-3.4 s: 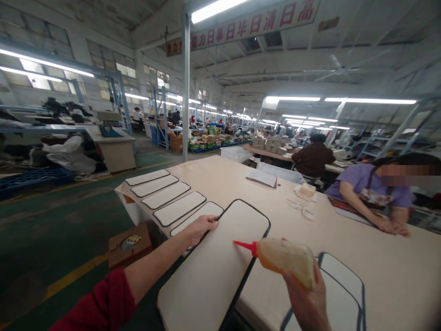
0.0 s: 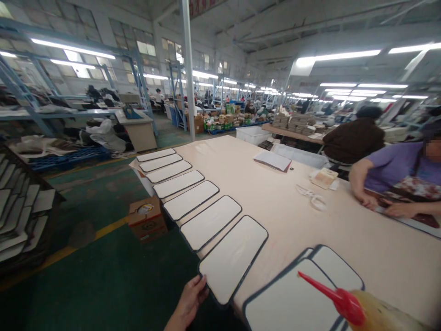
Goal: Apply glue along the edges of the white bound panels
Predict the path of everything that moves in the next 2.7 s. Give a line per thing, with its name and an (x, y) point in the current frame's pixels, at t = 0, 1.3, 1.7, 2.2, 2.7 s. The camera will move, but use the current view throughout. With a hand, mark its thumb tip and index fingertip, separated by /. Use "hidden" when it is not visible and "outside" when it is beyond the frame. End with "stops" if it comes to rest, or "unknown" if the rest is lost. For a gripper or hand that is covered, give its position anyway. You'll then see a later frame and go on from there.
glue squeeze bottle with red nozzle: (376, 314) hidden (278, 251) (273, 268) (266, 272)
left hand: (211, 275)/(208, 276) (187, 244)/(186, 240) (201, 281)/(200, 276) (217, 282)/(213, 277) (216, 281)/(211, 278)

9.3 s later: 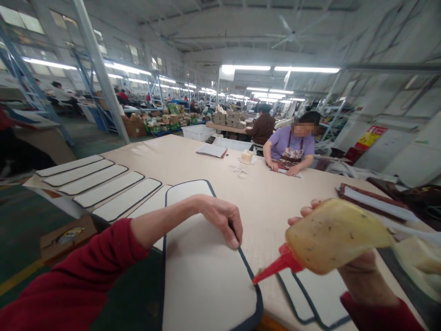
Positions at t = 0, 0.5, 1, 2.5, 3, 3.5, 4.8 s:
glue squeeze bottle with red nozzle: (329, 237) (342, 245) (343, 245) (333, 263) (333, 263) (325, 251) hidden
white panel with dark binding: (203, 262) (205, 263) (197, 256) (189, 249) (188, 241) (180, 238) (185, 248)
left hand: (242, 259)/(235, 254) (240, 251)/(235, 247) (230, 226)/(218, 229) (219, 216)/(208, 221) (214, 213)/(203, 215) (209, 201)/(202, 207) (206, 203)/(199, 210)
right hand: (356, 230)/(317, 206) (370, 226)/(330, 214) (348, 248)/(332, 221) (328, 251)/(304, 216) (358, 262)/(328, 233) (331, 246)/(312, 228) unknown

